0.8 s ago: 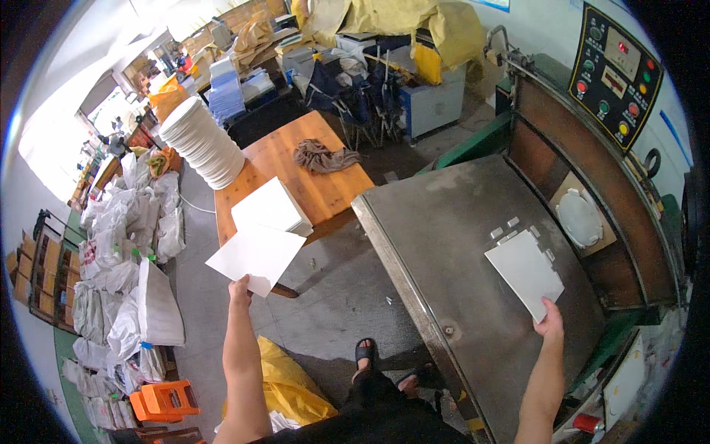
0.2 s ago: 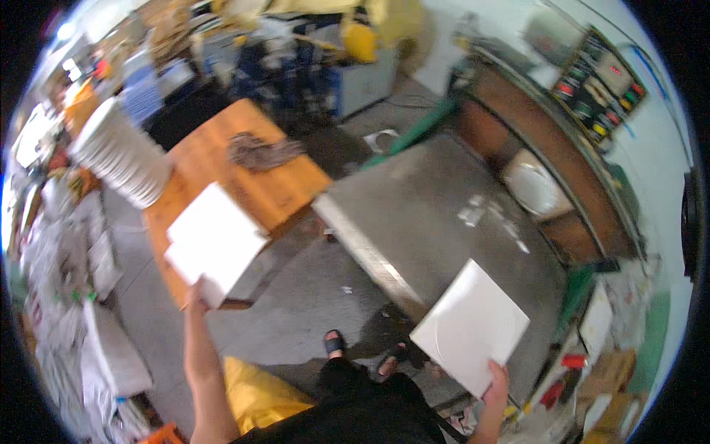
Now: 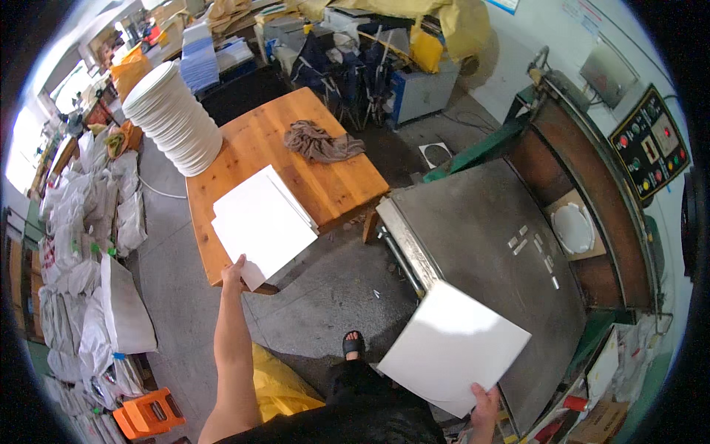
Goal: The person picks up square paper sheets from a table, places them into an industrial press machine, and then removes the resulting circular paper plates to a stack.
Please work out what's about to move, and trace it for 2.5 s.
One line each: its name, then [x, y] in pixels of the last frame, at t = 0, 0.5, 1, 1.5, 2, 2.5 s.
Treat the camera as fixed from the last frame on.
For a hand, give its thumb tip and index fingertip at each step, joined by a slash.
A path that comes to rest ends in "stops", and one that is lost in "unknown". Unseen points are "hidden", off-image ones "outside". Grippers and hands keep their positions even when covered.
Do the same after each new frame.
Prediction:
plain white square paper sheet: [260, 238] [246, 257] [261, 208] [446, 236] [535, 373] [512, 345]
white paper sheet with die-cut circle: [454, 347] [395, 344] [431, 334] [453, 420] hidden outside
left hand: [241, 257]/[240, 262] [222, 278]/[223, 274] [217, 244]/[212, 227] [371, 243]/[373, 208] [521, 365]/[526, 339] [483, 344]/[491, 324]
right hand: [476, 385]/[478, 374] [423, 369]/[429, 362] [452, 377]/[451, 366] outside/[447, 436] unknown

